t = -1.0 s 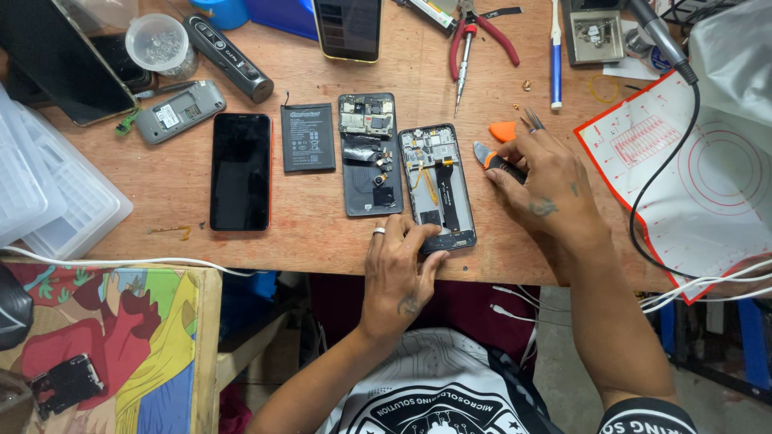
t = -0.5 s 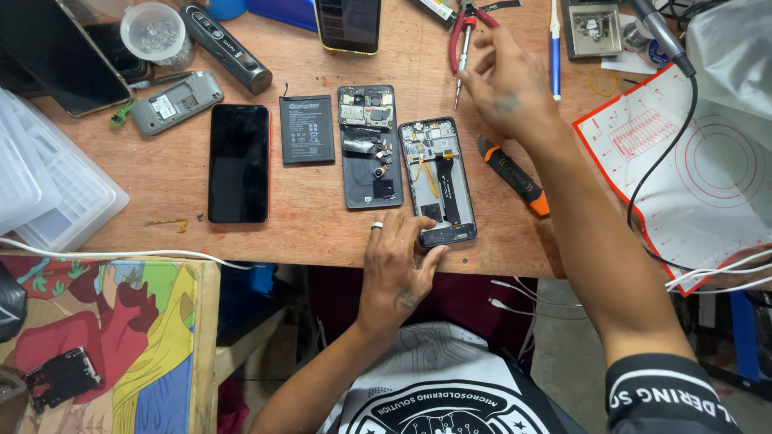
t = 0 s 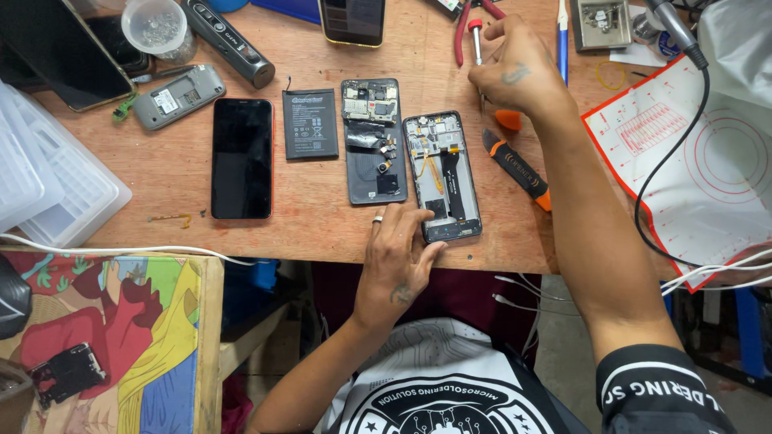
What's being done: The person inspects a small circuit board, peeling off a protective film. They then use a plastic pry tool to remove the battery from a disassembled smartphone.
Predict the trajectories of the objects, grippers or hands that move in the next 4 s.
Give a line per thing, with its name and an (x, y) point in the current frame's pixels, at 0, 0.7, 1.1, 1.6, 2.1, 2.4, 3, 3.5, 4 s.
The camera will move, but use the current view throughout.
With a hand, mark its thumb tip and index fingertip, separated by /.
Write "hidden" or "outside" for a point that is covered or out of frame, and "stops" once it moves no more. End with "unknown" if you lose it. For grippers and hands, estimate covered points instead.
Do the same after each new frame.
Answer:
precision screwdriver with red cap: (479, 63) (519, 120) (508, 134) (477, 176) (460, 210) (453, 212) (449, 211) (449, 214) (454, 208)
left hand: (442, 246)/(430, 212) (469, 233)/(457, 216) (446, 222)/(434, 215) (446, 242)/(424, 206) stops
right hand: (484, 68)/(495, 30) (515, 138)/(546, 66) (492, 150)/(536, 86) (460, 197)/(496, 135) (447, 225)/(475, 180) (440, 227)/(462, 188) (443, 232)/(446, 202) (447, 232)/(449, 200) (451, 221)/(459, 192)

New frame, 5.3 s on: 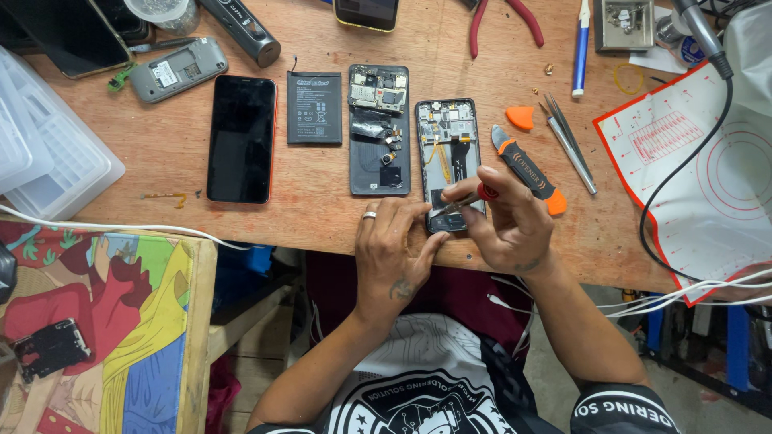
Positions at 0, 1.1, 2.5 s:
precision screwdriver with red cap: (464, 201) (467, 192) (491, 187)
left hand: (445, 236)/(427, 209) (443, 237)/(429, 211) (422, 211)/(426, 208)
right hand: (459, 218)/(483, 174) (454, 207)/(489, 158) (477, 201)/(527, 154)

